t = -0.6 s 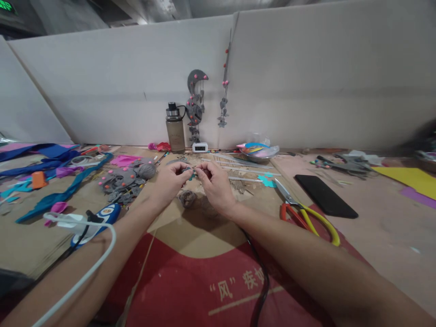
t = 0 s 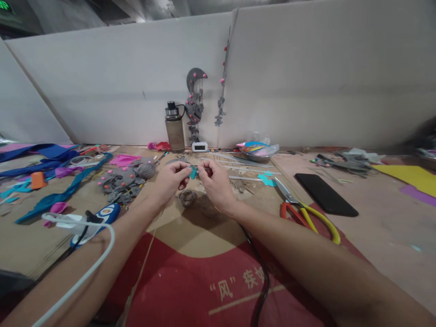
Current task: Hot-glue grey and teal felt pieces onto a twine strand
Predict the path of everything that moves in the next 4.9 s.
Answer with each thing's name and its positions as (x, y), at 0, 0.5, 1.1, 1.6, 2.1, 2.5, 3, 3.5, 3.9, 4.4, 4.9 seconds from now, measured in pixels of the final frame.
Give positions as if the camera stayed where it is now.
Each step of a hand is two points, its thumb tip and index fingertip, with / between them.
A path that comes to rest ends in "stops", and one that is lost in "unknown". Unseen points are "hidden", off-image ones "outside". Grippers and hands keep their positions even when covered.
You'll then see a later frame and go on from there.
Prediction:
twine strand with teal and grey felt pieces: (193, 173) (194, 173) (195, 172) (192, 171) (192, 171) (193, 171) (194, 172) (195, 174) (194, 174) (177, 166) (167, 163)
left hand: (195, 171)/(191, 171) (195, 169)/(194, 171) (192, 174)/(194, 171) (190, 171)/(190, 172) (190, 170)/(190, 171) (191, 170)/(190, 171) (192, 171)/(191, 171) (197, 170)/(196, 171) (193, 172)/(194, 174) (175, 159)/(171, 163) (167, 158)/(162, 161)
right hand: (199, 167)/(199, 171) (198, 169)/(198, 172) (198, 170)/(197, 172) (197, 172)/(197, 172) (196, 170)/(197, 175) (197, 168)/(198, 173) (196, 169)/(196, 172) (198, 169)/(198, 172) (198, 172)/(197, 172) (195, 172)/(193, 177) (183, 194)/(181, 200)

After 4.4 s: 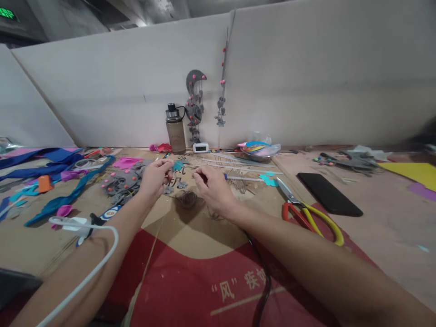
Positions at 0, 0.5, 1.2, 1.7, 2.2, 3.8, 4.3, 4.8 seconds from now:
twine strand with teal and grey felt pieces: (178, 168) (169, 166) (179, 169) (184, 173) stops
left hand: (176, 161)/(172, 165) (168, 160)/(163, 164) (176, 164)/(173, 168) (180, 169)/(177, 172) stops
right hand: (195, 174)/(194, 179) (184, 196)/(182, 202) (166, 274)/(161, 265) (165, 269)/(169, 258) (164, 275)/(161, 245) unknown

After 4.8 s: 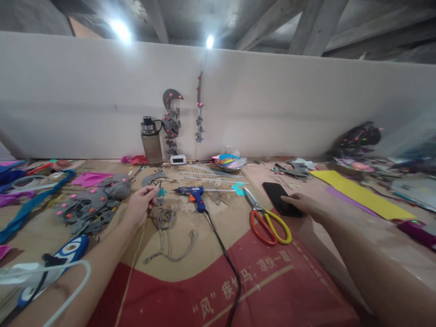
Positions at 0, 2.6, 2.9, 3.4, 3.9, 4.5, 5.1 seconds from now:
twine strand with teal and grey felt pieces: (161, 194) (162, 193) (164, 196) (166, 193) (158, 188) (153, 185) (153, 186)
blue hot glue gun: (195, 194) (195, 194) (195, 194) (195, 194) (195, 194) (193, 193) (183, 178)
left hand: (160, 189)/(157, 192) (161, 188)/(160, 190) (164, 191)/(166, 192) (163, 191)/(165, 191) (154, 183)/(153, 185) (150, 182)/(149, 182) (151, 183)/(149, 185)

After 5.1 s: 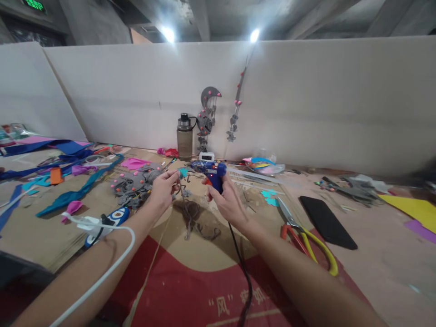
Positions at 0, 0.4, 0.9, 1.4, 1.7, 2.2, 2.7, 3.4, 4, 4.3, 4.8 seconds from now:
blue hot glue gun: (213, 173) (208, 176) stops

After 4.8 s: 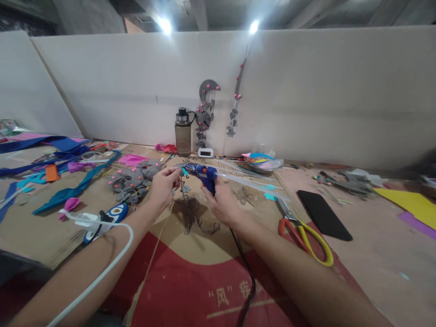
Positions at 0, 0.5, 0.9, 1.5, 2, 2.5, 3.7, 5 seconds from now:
twine strand with teal and grey felt pieces: (184, 174) (184, 173) (189, 176) (195, 185) (199, 181) (200, 184) stops
blue hot glue gun: (206, 174) (221, 168) (223, 179) (233, 186) stops
left hand: (184, 169)/(181, 171) (184, 171)/(180, 171) (187, 176)/(186, 174) (193, 181)/(196, 180) (199, 181)/(197, 180) (202, 181)/(199, 182) (202, 180)/(200, 183) (202, 180)/(201, 185)
right hand: (204, 187)/(201, 177) (217, 178)/(216, 175) (221, 184)/(226, 190) (196, 185)/(203, 179) (198, 183)/(202, 181) (203, 181)/(202, 185) (203, 182)/(202, 189) (204, 182)/(205, 184)

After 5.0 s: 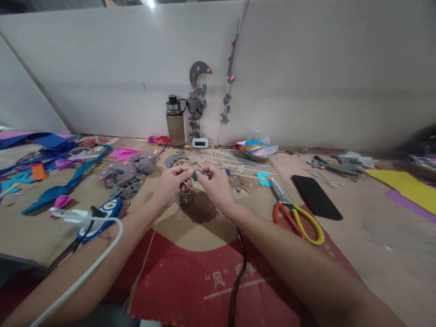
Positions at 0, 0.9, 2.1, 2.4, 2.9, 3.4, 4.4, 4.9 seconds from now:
twine strand with teal and grey felt pieces: (194, 176) (195, 175) (171, 162) (171, 160) (173, 161) (176, 161) stops
blue hot glue gun: (226, 172) (226, 172) (226, 172) (215, 174) (215, 158) (199, 170) stops
left hand: (194, 170)/(194, 176) (195, 171)/(193, 173) (165, 158)/(163, 160) (167, 156)/(164, 159) (170, 158)/(167, 161) (172, 160)/(170, 161) (177, 162)/(175, 163) (177, 162)/(175, 163)
right hand: (197, 172)/(198, 174) (198, 172)/(198, 174) (183, 186)/(185, 188) (215, 180)/(223, 179) (211, 170)/(212, 165) (199, 181)/(196, 177) stops

